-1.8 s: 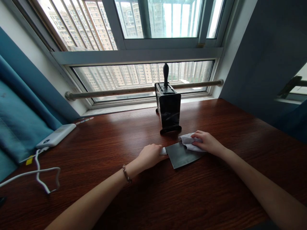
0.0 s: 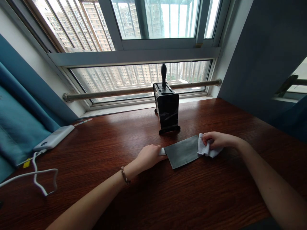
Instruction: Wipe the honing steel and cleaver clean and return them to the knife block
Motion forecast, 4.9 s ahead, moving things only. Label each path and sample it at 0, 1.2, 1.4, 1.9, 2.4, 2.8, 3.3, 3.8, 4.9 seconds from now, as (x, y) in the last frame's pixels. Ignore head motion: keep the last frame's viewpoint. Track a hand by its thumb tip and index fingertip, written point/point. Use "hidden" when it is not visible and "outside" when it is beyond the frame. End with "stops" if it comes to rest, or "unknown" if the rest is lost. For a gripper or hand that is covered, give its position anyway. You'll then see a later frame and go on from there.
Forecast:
white and black cleaning cloth: (206, 148) (194, 152) (196, 148) (202, 141) (209, 151) (211, 154) (209, 163) (201, 166) (176, 178)
right hand: (212, 148)/(207, 147) (198, 152)/(195, 152) (199, 148)/(197, 148) (201, 138)/(201, 137) (208, 146)/(205, 147) (209, 151)/(206, 150) (205, 162)/(202, 159) (198, 165)/(194, 161) (178, 178)/(175, 180)

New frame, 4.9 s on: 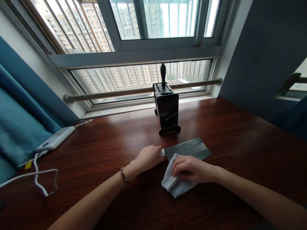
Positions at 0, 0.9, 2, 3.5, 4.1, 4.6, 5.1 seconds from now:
steel cleaver with white-wrapped handle: (176, 151) (175, 157) (175, 157) (175, 157) (175, 157) (188, 144) (174, 157)
white and black cleaning cloth: (176, 180) (196, 135) (200, 161) (202, 156) (202, 156) (171, 167) (192, 164)
left hand: (166, 158)/(160, 156) (166, 158)/(159, 156) (167, 158)/(159, 156) (166, 158)/(159, 156) (167, 158)/(159, 156) (160, 155)/(159, 157) (167, 158)/(160, 156)
right hand: (178, 180)/(174, 181) (198, 133)/(189, 133) (196, 163)/(195, 161) (195, 152)/(195, 148) (199, 154)/(199, 150) (177, 170)/(173, 166) (197, 164)/(192, 161)

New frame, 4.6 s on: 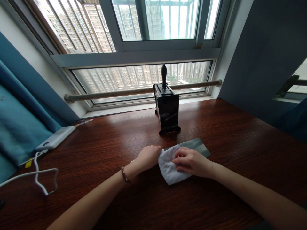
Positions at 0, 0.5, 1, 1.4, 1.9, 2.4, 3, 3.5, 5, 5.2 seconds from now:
steel cleaver with white-wrapped handle: (188, 144) (174, 156) (176, 156) (175, 150) (174, 149) (175, 150) (176, 151) (175, 151) (175, 155) (175, 156)
white and black cleaning cloth: (171, 167) (192, 164) (209, 156) (204, 141) (205, 138) (206, 139) (214, 132) (205, 141) (201, 136) (202, 137)
left hand: (160, 155)/(160, 157) (167, 158)/(160, 156) (167, 158)/(159, 157) (168, 154)/(160, 155) (167, 153)/(160, 155) (167, 154)/(159, 155) (167, 155)/(159, 156) (167, 154)/(160, 156) (167, 157)/(159, 157) (167, 158)/(159, 157)
right hand: (177, 169)/(173, 166) (197, 163)/(192, 161) (211, 154)/(208, 149) (203, 146)/(198, 139) (198, 140)/(200, 140) (200, 140)/(200, 140) (210, 133)/(210, 133) (204, 143)/(199, 140) (199, 139)/(197, 137) (197, 139)/(197, 139)

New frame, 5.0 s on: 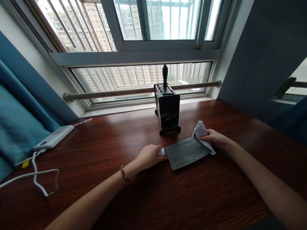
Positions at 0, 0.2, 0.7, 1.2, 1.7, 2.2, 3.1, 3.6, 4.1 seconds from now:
white and black cleaning cloth: (202, 135) (203, 137) (204, 135) (213, 128) (202, 135) (203, 133) (205, 131) (217, 126) (203, 131)
right hand: (200, 139)/(198, 137) (198, 138)/(197, 138) (199, 136)/(199, 136) (207, 128)/(208, 129) (198, 139)/(197, 138) (200, 138)/(199, 136) (204, 134)/(204, 131) (214, 122)/(214, 121) (201, 135)/(201, 134)

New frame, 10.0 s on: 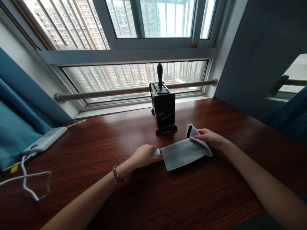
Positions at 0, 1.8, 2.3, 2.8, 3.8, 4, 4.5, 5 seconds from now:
steel cleaver with white-wrapped handle: (172, 155) (119, 143) (123, 148) (86, 120) (140, 54) (146, 54) (145, 59) (139, 47)
white and black cleaning cloth: (196, 137) (167, 171) (167, 171) (167, 169) (165, 177) stops
left hand: (164, 158)/(156, 157) (92, 135)/(71, 131) (93, 157)/(83, 136) outside (139, 51)/(130, 55) (142, 52)/(132, 58) (142, 56)/(133, 60) (137, 14)/(126, 16)
right hand: (195, 137)/(192, 136) (160, 156)/(160, 155) (162, 157)/(162, 156) (163, 157)/(162, 154) (161, 171)/(158, 166) stops

